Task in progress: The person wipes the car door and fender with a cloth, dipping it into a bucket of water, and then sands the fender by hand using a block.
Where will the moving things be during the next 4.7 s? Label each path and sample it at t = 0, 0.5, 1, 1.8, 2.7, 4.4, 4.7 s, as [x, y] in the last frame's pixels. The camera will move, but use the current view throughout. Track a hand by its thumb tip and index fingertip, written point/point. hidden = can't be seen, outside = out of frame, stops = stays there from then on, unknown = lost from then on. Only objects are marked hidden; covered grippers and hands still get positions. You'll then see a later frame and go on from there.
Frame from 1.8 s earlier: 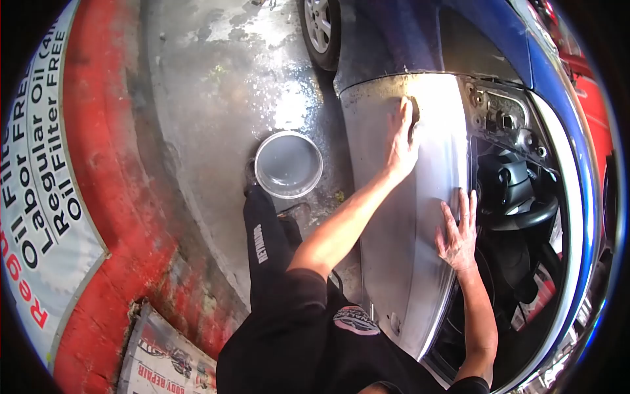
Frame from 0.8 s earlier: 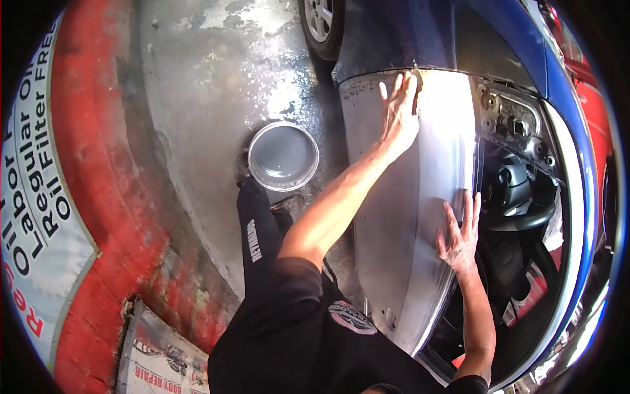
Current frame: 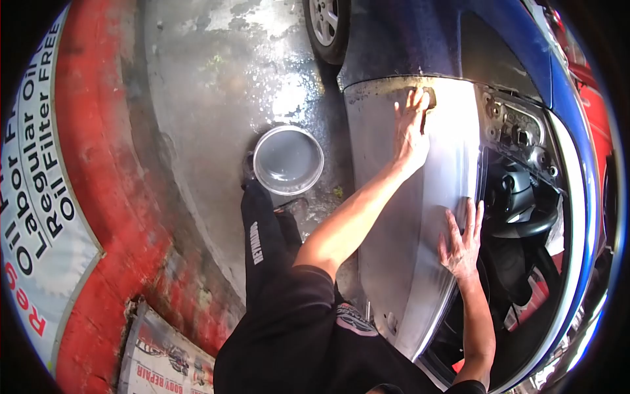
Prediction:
dark sanding block wrapped in sandpaper: [428, 102] [389, 97] [400, 96] [395, 96] [402, 97] [377, 93] [385, 104]
left hand: [426, 117]/[422, 92] [394, 92]/[382, 78] [398, 82]/[383, 73] [390, 84]/[380, 82] [406, 101]/[394, 85] [382, 86]/[372, 82] [386, 103]/[381, 91]

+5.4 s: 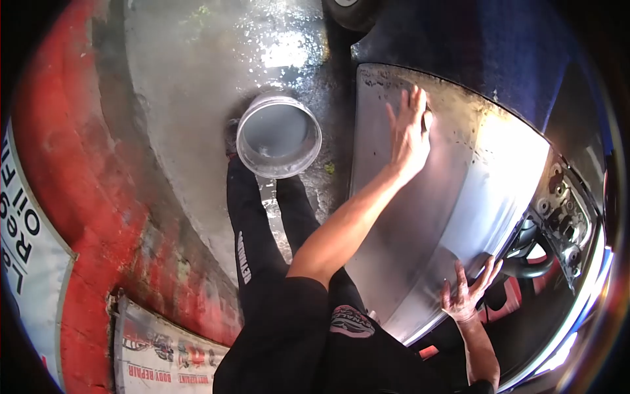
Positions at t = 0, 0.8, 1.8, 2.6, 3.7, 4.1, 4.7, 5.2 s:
dark sanding block wrapped in sandpaper: [424, 114] [426, 123] [423, 109] [400, 86] [285, 132] [282, 139] [446, 184] [454, 166]
left hand: [428, 115]/[416, 90] [428, 125]/[421, 99] [426, 112]/[416, 88] [407, 84]/[401, 72] [242, 164]/[235, 156] [231, 155]/[228, 149] [233, 149]/[234, 145] [235, 148]/[231, 144]
right hand: [451, 282]/[461, 261] [451, 278]/[460, 258] [452, 281]/[461, 261] [454, 279]/[462, 261] [289, 142]/[287, 125] [282, 145]/[284, 138] [444, 203]/[452, 165] [463, 188]/[455, 153]

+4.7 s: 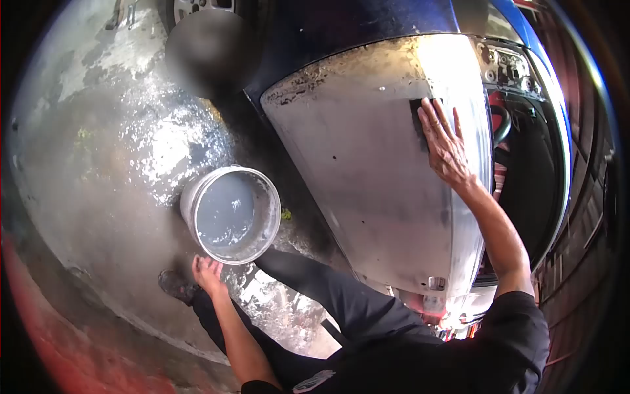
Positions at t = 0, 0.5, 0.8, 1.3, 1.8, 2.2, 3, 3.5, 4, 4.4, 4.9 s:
dark sanding block wrapped in sandpaper: [424, 118] [424, 99] [427, 98] [419, 98] [416, 95] [424, 104] [409, 102] [403, 98] [427, 109] [427, 97] [440, 96]
right hand: [432, 134]/[419, 101] [440, 109]/[420, 88] [441, 104]/[417, 84] [439, 102]/[415, 87] [438, 101]/[413, 82] [436, 106]/[416, 82] [425, 110]/[407, 87] [420, 107]/[402, 84] [438, 116]/[418, 91] [448, 104]/[427, 83] [454, 102]/[431, 85]

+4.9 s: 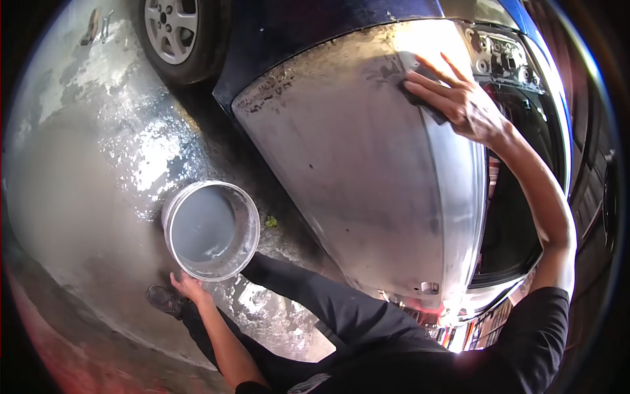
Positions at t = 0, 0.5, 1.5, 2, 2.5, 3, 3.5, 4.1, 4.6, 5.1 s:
dark sanding block wrapped in sandpaper: [424, 93] [430, 99] [412, 76] [431, 94] [425, 94] [410, 100] [405, 95] [395, 71] [399, 95] [414, 78]
right hand: [441, 99]/[413, 81] [447, 105]/[418, 85] [440, 97]/[414, 65] [449, 108]/[428, 76] [438, 108]/[417, 77] [436, 122]/[413, 88] [434, 121]/[411, 87] [420, 94]/[399, 62] [418, 99]/[397, 70] [429, 92]/[408, 59]

